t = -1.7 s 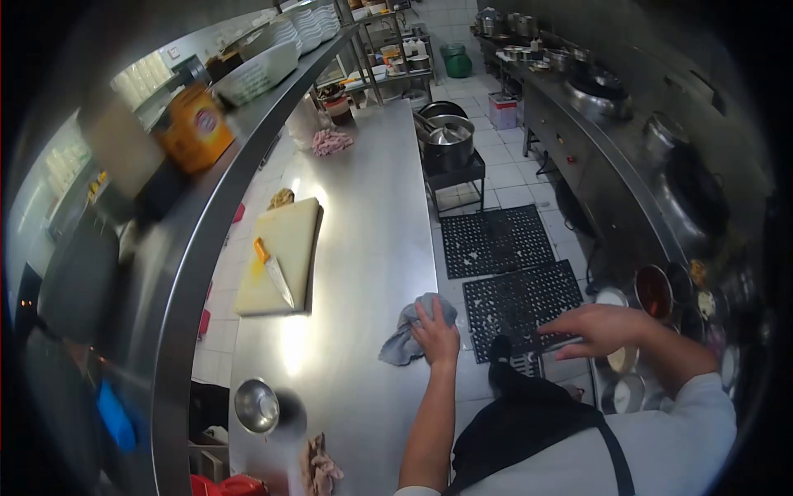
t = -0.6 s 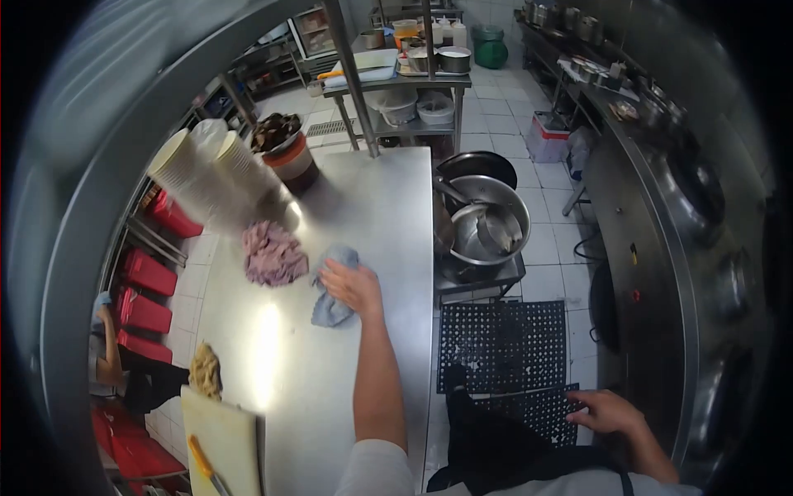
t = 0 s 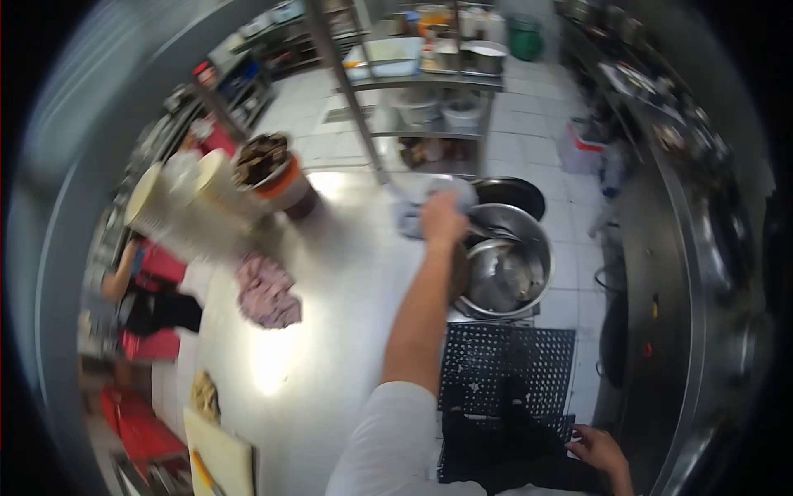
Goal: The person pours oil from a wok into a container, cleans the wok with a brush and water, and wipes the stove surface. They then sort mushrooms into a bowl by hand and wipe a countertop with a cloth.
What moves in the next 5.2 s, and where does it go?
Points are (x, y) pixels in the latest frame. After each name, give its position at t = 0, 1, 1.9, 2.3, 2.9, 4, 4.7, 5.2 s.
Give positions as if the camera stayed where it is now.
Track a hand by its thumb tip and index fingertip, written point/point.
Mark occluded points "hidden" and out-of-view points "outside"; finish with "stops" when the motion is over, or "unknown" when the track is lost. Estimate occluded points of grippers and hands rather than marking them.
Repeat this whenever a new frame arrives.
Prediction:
small steel bowl: outside outside hidden hidden outside (306, 285) (307, 341) (298, 391)
shallow steel bowl: (265, 164) (265, 164) (265, 164) (265, 164) (265, 164) (278, 183) (283, 315) (250, 375)
pile of brown mushrooms: (261, 157) (261, 157) (261, 157) (261, 157) (261, 157) (277, 182) (289, 332) (291, 387)
right hand: (571, 448)/(578, 429) outside/(448, 490) outside outside (312, 381)/(316, 381) (305, 156)/(308, 163) (304, 303)/(308, 298) (286, 374)/(285, 368)

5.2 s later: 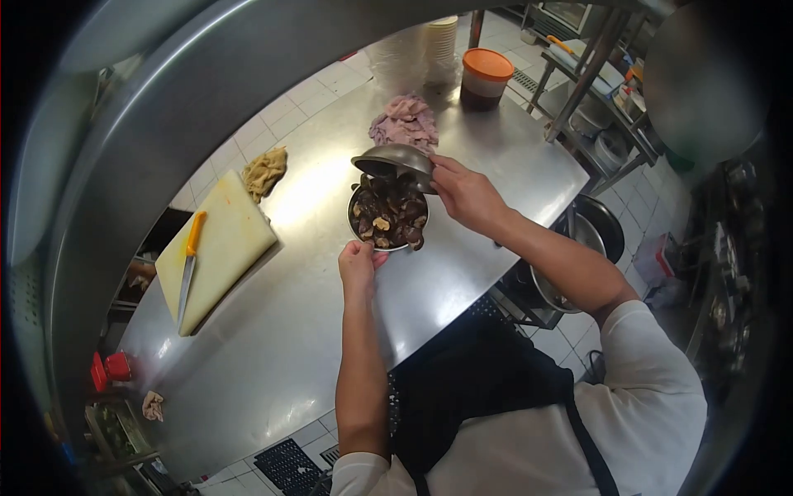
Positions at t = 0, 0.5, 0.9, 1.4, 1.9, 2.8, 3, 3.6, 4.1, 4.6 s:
small steel bowl: (388, 219) (358, 257) (356, 268) (368, 243) (368, 243) (365, 244) (371, 242) (494, 53) stops
shallow steel bowl: (396, 166) (344, 147) (336, 169) (321, 156) stops
pink cloth: (404, 124) (404, 124) (404, 124) (404, 124) (404, 124) (404, 124) (404, 124) (404, 124) (404, 124) (381, 196)
pile of brown mushrooms: (389, 211) (359, 255) (356, 267) (368, 242) (368, 242) (363, 244) (371, 241) (496, 51) stops
single brown mushroom: (499, 234) (499, 234) (499, 234) (499, 234) (499, 234) (380, 227) hidden hidden hidden hidden
single dark mushroom: (415, 239) (385, 278) (404, 305) (404, 305) (397, 288) hidden hidden hidden hidden hidden
left hand: (368, 240)/(369, 249) (340, 291)/(340, 296) (338, 304)/(339, 310) (414, 358)/(396, 336) (389, 304)/(379, 293) (353, 274)/(353, 281) (353, 270)/(351, 273) (472, 60)/(471, 60) (467, 53)/(460, 57) (320, 372)/(306, 365)
right hand: (438, 188)/(441, 183) (367, 142)/(368, 150) (359, 198)/(360, 186) (449, 329)/(428, 308) (405, 298)/(393, 279) (379, 239)/(382, 222) (429, 223)/(430, 212) (568, 195)/(561, 190) (461, 149)/(451, 135) (402, 195)/(390, 192)

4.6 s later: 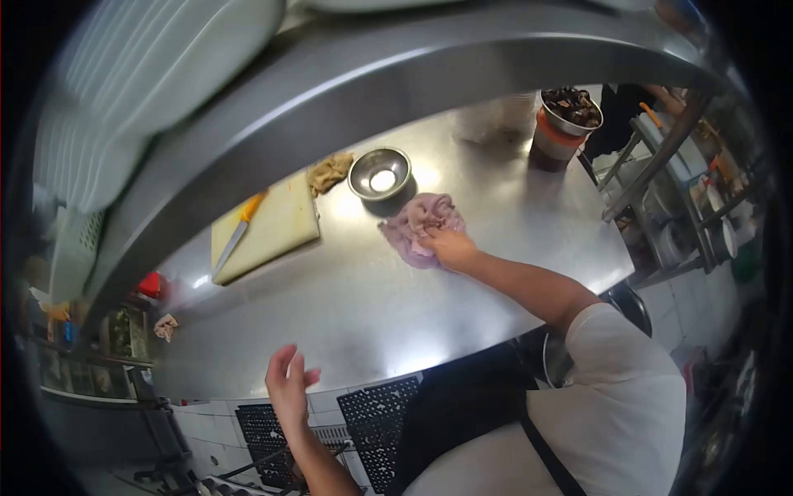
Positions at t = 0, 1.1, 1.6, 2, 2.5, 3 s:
pink cloth: (421, 228) (184, 312) (156, 301) hidden hidden hidden
left hand: (299, 359)/(292, 349) (236, 478)/(236, 475) (182, 457)/(185, 456) (143, 433)/(144, 431) (145, 449)/(147, 451) (205, 479)/(213, 486)
right hand: (439, 234)/(431, 227) (184, 302)/(183, 299) (167, 319)/(160, 310) (148, 310)/(144, 305) (144, 442)/(145, 442) (183, 444)/(186, 432)

